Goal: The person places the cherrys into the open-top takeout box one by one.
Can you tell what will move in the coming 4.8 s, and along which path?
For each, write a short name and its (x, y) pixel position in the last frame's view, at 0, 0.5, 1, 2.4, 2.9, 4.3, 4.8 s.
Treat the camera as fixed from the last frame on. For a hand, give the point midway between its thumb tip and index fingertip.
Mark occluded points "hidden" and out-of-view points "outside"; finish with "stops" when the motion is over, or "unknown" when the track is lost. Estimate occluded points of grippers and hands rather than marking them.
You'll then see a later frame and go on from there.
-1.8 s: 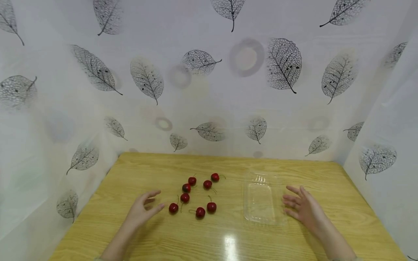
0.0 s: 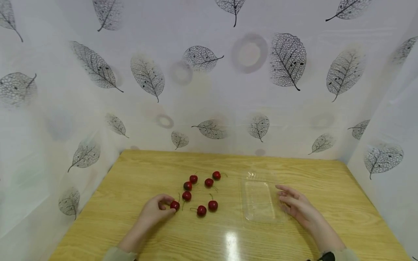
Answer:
dark red cherry: (175, 206) (175, 204) (173, 199) (196, 189) (208, 188) (249, 186) (254, 192)
left hand: (174, 207) (174, 205) (172, 200) (195, 190) (206, 188) (249, 187) (254, 193)

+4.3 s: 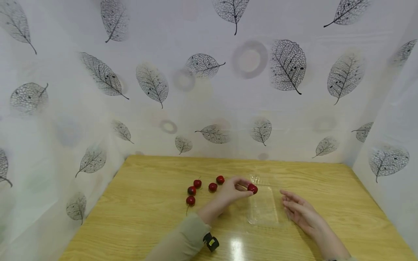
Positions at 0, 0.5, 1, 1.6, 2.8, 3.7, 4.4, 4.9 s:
dark red cherry: (252, 189) (257, 195) (258, 200) (257, 206) stops
left hand: (252, 190) (258, 196) (259, 202) (259, 204) (252, 195) (226, 187) (203, 179) (192, 182)

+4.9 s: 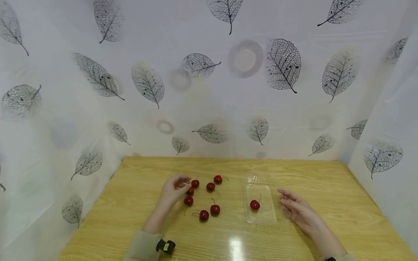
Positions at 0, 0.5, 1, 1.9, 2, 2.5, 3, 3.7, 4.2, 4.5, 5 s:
dark red cherry: (189, 201) (189, 201) (189, 201) (190, 201) (190, 201) (190, 201) (190, 201) (189, 200) (191, 199) (194, 197) (202, 195)
left hand: (190, 182) (185, 186) (185, 194) (189, 199) (189, 199) (190, 200) (190, 200) (189, 199) (191, 197) (194, 195) (203, 194)

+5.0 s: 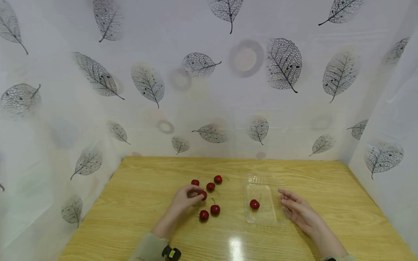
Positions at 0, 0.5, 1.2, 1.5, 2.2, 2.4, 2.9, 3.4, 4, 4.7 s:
dark red cherry: (202, 195) (211, 196) (222, 191) (228, 192) (248, 194) (252, 196) (262, 205) (262, 209) (269, 208) (269, 208)
left hand: (203, 194) (211, 195) (223, 189) (229, 191) (250, 194) (255, 196) (265, 205) (265, 211) stops

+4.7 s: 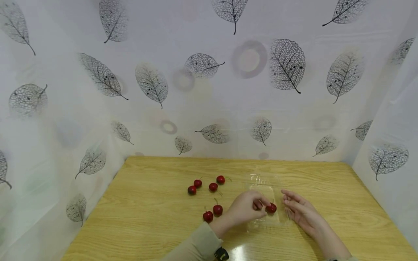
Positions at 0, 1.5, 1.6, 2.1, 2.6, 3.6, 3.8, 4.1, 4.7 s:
left hand: (269, 212) (253, 192) (250, 190) (234, 180) (218, 176) (197, 178) (194, 180) (191, 181) (190, 185)

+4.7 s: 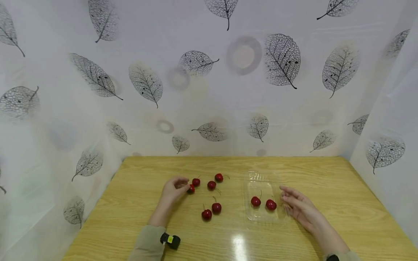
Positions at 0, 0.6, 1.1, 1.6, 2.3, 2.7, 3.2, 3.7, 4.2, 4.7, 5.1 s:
red cherry with a dark patch: (191, 188) (190, 188) (191, 188) (191, 188) (196, 187) (201, 185) (208, 184) (215, 184) (223, 183) (231, 185) (238, 186)
left hand: (188, 184) (190, 188) (190, 188) (190, 188) (196, 186) (201, 185) (208, 183) (215, 183) (223, 183) (232, 185) (239, 185)

